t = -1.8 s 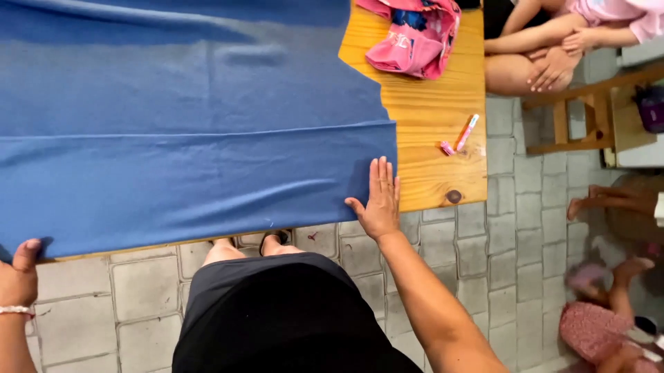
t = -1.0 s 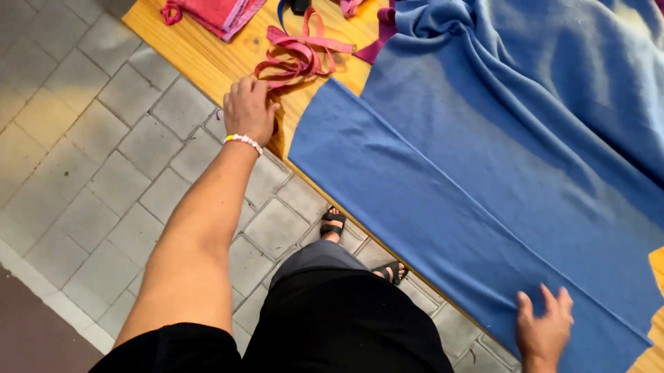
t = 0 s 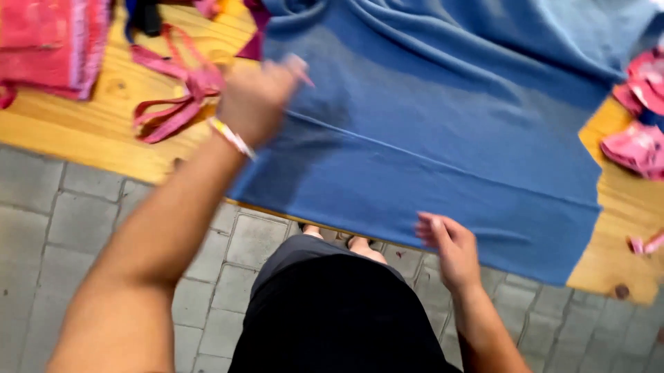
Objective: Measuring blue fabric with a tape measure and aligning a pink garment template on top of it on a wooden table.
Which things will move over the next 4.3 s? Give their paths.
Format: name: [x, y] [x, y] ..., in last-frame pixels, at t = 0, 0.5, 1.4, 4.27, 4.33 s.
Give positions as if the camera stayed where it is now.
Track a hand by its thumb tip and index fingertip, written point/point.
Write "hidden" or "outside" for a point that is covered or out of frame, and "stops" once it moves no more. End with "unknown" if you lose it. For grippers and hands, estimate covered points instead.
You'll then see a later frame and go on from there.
pink tape measure: [192, 88] [299, 165] [389, 211] [334, 205] [335, 206]
left hand: [290, 84]/[298, 72] [436, 206]/[450, 198] [387, 211]/[377, 216] [276, 198]/[276, 200] [272, 197]/[275, 200]
right hand: [437, 219]/[421, 213] [437, 225]/[455, 202] [540, 263]/[543, 268] unknown

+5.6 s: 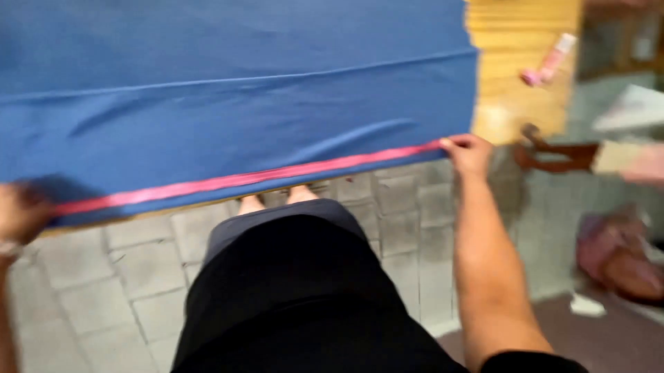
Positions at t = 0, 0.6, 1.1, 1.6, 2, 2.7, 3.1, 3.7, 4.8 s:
blue fabric: [213, 57] [213, 57] [213, 57] [213, 57] [213, 57] [213, 57] [213, 57] [213, 57] [268, 41]
pink tape measure: [166, 192] [165, 190] [183, 174] [187, 169] [156, 158] outside stops
right hand: [441, 138]/[447, 138] [435, 147]/[441, 144] [445, 132]/[453, 130] [447, 127]/[455, 128] [440, 120]/[446, 118] [163, 132]/[144, 74] [307, 135]/[331, 80] [378, 146]/[383, 97] [474, 66]/[474, 54]

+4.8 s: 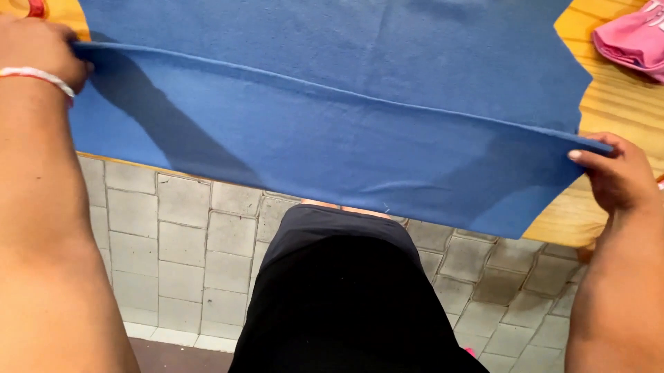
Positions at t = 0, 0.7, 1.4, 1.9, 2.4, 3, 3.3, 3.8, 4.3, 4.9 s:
blue fabric: [337, 67] [330, 60] [313, 61] outside stops
pink cartoon-print shirt: [633, 41] [633, 41] [633, 41] [633, 41] outside outside outside outside outside outside
left hand: [96, 66]/[78, 52] [93, 103]/[85, 111] unknown
right hand: [565, 157]/[572, 144] [531, 210]/[536, 199] [523, 217]/[526, 220] [518, 163]/[553, 154] outside outside unknown

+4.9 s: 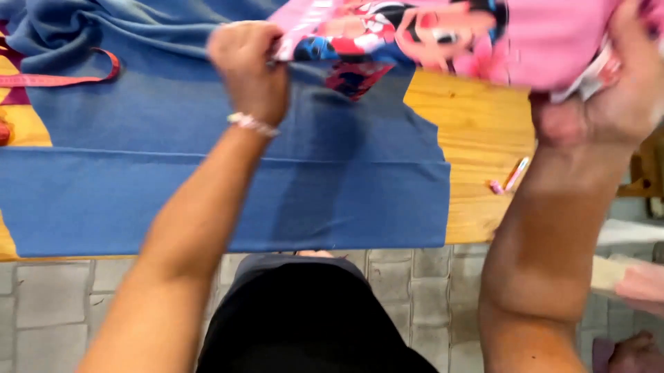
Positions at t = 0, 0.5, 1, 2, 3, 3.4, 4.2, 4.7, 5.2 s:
pink cartoon-print shirt: [436, 39] [355, 183] [352, 180] [346, 202] [355, 188] [353, 190] [363, 175] [376, 179] [376, 180]
left hand: [286, 38]/[285, 45] [221, 219]/[224, 200] [251, 171]/[236, 174] [237, 221]/[227, 220] [246, 209]/[226, 206] [243, 218]/[227, 214] [390, 243]/[413, 214] [402, 250]/[424, 221] [410, 254]/[425, 235]
right hand: [576, 49]/[570, 41] [398, 193]/[412, 189] [419, 192]/[433, 170] [412, 214]/[421, 215] [419, 217]/[434, 214] [417, 217]/[433, 216] [416, 225]/[434, 210] [426, 244]/[439, 230] [433, 250]/[446, 235]

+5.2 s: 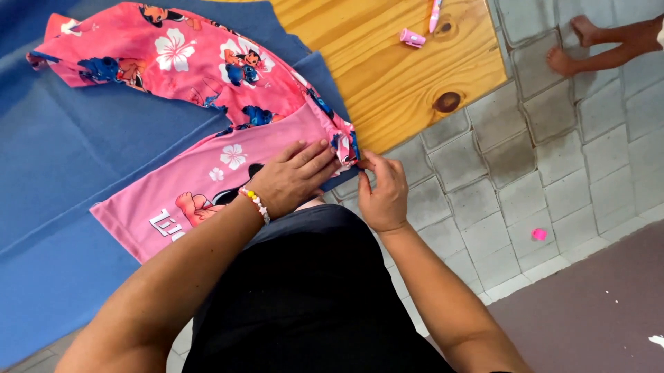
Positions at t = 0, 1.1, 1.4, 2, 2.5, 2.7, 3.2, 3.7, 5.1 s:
pink cartoon-print shirt: [230, 140] [226, 148] [220, 152] [224, 160] [225, 158] [225, 160] [226, 154] [225, 144] [235, 143]
left hand: [329, 197]/[341, 163] [155, 234]/[104, 236] [139, 239]/[134, 250] [130, 247]/[128, 260] [130, 245]/[129, 257] [122, 240]/[118, 246] [159, 223]/[150, 206] [349, 139]/[356, 136] [277, 187]/[280, 165]
right hand: [362, 172]/[364, 150] [319, 142]/[331, 110] [317, 141]/[337, 131] [324, 161]/[335, 143] [349, 156]/[356, 153] [349, 155]/[356, 154] [353, 154]/[369, 149] [346, 164]/[356, 162] [322, 177]/[359, 156]

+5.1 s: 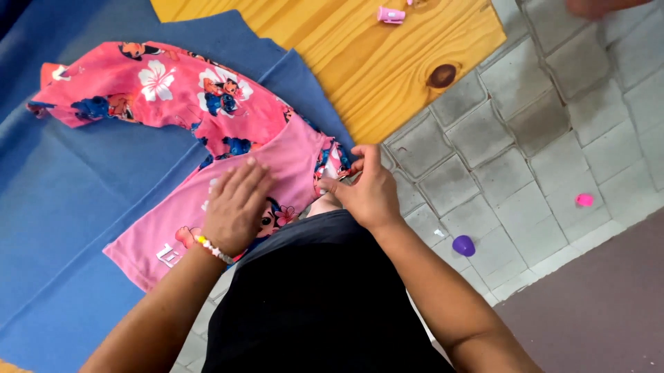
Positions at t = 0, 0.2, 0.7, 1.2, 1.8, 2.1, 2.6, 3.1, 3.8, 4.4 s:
pink cartoon-print shirt: [228, 161] [224, 170] [213, 176] [226, 170] [205, 183] [192, 195] [200, 193] [201, 201] [202, 199] [187, 198]
left hand: [276, 198]/[276, 175] [293, 239]/[295, 184] [296, 248]/[301, 188] [169, 241]/[132, 224] [140, 240]/[122, 239] [134, 255]/[129, 266] [131, 258]/[124, 264] [119, 272]/[117, 271] [146, 271]/[147, 285] [194, 273]/[142, 249]
right hand: [321, 181]/[358, 153] [335, 174]/[348, 153] [296, 191]/[287, 173] [288, 176]/[282, 169] [225, 211]/[206, 198] [223, 215]/[209, 194] [211, 168]/[198, 164] [216, 155]/[216, 149] [191, 176]/[204, 150] [213, 229]/[175, 183]

